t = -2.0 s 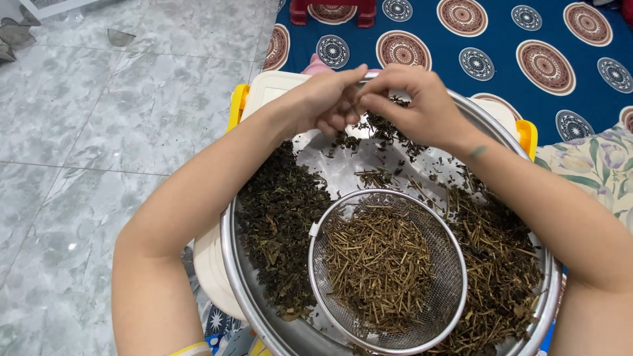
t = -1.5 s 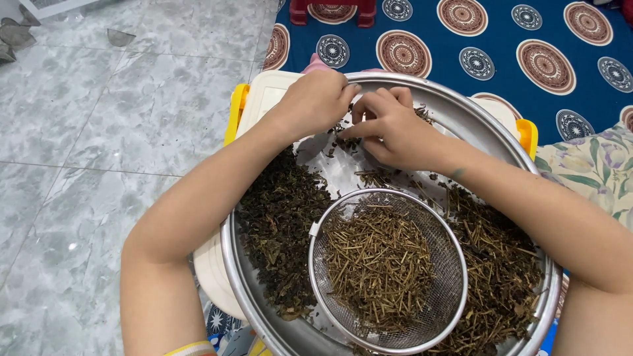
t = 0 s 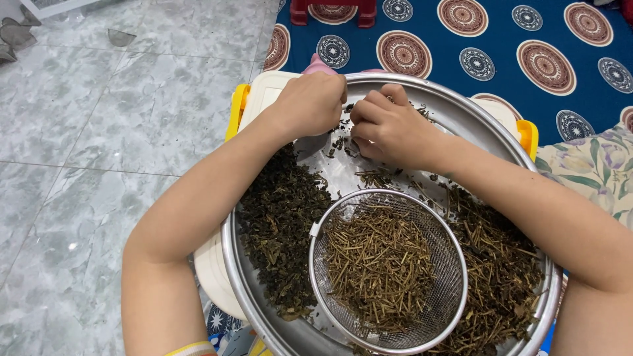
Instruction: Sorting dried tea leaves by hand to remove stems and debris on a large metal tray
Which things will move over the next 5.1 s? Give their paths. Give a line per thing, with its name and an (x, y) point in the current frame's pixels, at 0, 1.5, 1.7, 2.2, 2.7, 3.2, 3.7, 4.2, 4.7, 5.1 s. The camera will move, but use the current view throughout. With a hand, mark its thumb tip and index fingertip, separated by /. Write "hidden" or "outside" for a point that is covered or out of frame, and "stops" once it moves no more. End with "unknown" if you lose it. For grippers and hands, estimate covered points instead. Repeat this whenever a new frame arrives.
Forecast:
small clump of dark dried tea leaves: (390, 129) (390, 129) (390, 129) (383, 125) (380, 125) (376, 127) (370, 130) (386, 128) stops
left hand: (331, 100)/(335, 100) (369, 72)/(370, 93) (351, 74)/(362, 81) (355, 101)/(371, 107) (358, 106)/(353, 108) (347, 78)/(352, 91) (365, 86)/(356, 114) (359, 103)/(360, 103) (368, 111)/(361, 113) (366, 99)/(368, 107)
right hand: (361, 138)/(358, 134) (378, 78)/(379, 82) (385, 105)/(382, 104) (398, 119)/(390, 114) (390, 110)/(387, 107) (392, 111)/(381, 112) (379, 120)/(373, 113) (385, 101)/(383, 98) (391, 105)/(388, 101) (385, 107)/(378, 92)

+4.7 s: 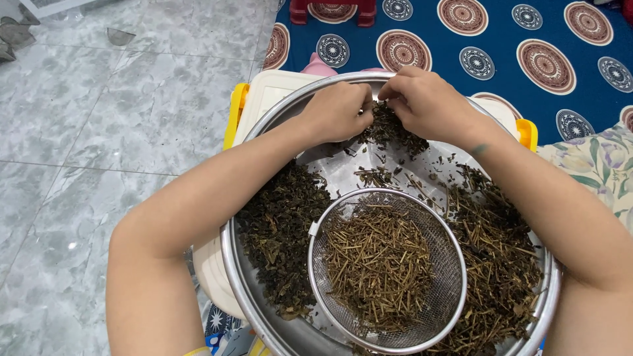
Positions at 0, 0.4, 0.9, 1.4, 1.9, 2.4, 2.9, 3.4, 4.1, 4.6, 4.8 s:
left hand: (368, 110)/(361, 112) (367, 98)/(368, 106) (368, 92)/(372, 100) (368, 83)/(370, 97) (350, 66)/(349, 81) (353, 113)/(357, 115) (362, 115)/(356, 101) (370, 98)/(364, 85) (371, 77)/(369, 82) (375, 71)/(367, 106) (372, 79)/(361, 109)
right hand: (391, 104)/(389, 100) (385, 106)/(378, 91) (381, 90)/(379, 92) (380, 85)/(374, 82) (389, 121)/(390, 116) (386, 109)/(386, 106) (388, 102)/(384, 99) (383, 91)/(381, 97) (389, 77)/(387, 86) (372, 102)/(368, 97) (383, 127)/(393, 95)

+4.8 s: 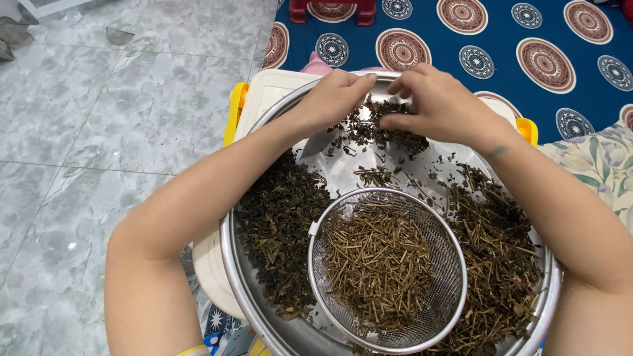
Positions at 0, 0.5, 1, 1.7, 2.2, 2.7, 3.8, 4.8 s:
small clump of dark dried tea leaves: (384, 125) (364, 124) (381, 126) (386, 131) stops
left hand: (372, 78)/(361, 109) (364, 66)/(355, 97) (368, 93)/(362, 97) (357, 108)/(356, 108) (362, 107)/(364, 99) (381, 103)/(377, 99) (347, 68)/(341, 84) (372, 123)/(370, 100)
right hand: (383, 126)/(393, 94) (370, 125)/(374, 110) (397, 101)/(389, 94) (390, 114)/(387, 110) (389, 103)/(389, 105) (385, 106)/(386, 110) (396, 114)/(390, 108) (389, 122)/(391, 111)

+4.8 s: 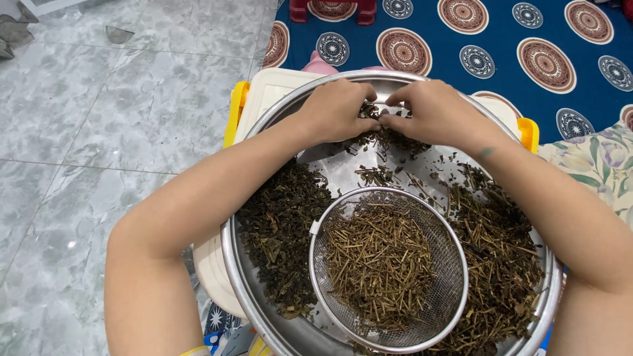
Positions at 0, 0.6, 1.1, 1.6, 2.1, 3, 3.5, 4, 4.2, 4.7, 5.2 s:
left hand: (373, 122)/(371, 98) (361, 107)/(362, 103) (373, 94)/(370, 100) (371, 94)/(368, 95) (374, 85)/(369, 85) (366, 101)/(366, 87) (375, 113)/(370, 114) (378, 83)/(377, 89) (380, 81)/(381, 91) (382, 90)/(380, 98) (368, 131)/(375, 129)
right hand: (390, 120)/(392, 109) (389, 116)/(389, 113) (386, 103)/(387, 103) (384, 91)/(379, 88) (385, 85)/(387, 101) (406, 70)/(394, 77) (409, 73)/(396, 74) (385, 79)/(381, 81) (385, 78)/(382, 76) (392, 68)/(390, 73) (415, 58)/(413, 60)

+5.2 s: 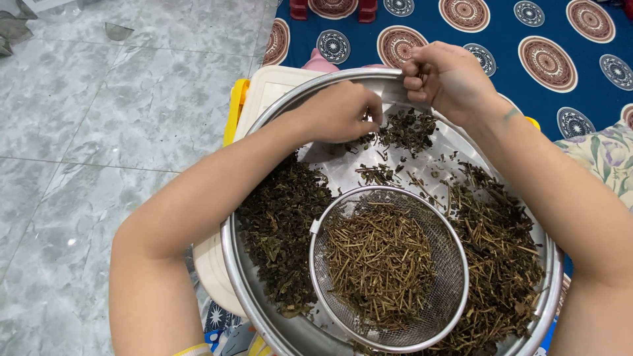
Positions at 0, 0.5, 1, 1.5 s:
left hand: (368, 128)/(375, 126) (366, 128)/(375, 120) (377, 126)/(367, 128) (373, 98)/(372, 100)
right hand: (416, 53)/(414, 55) (409, 67)/(397, 60) (407, 67)/(392, 71) (384, 79)/(379, 81)

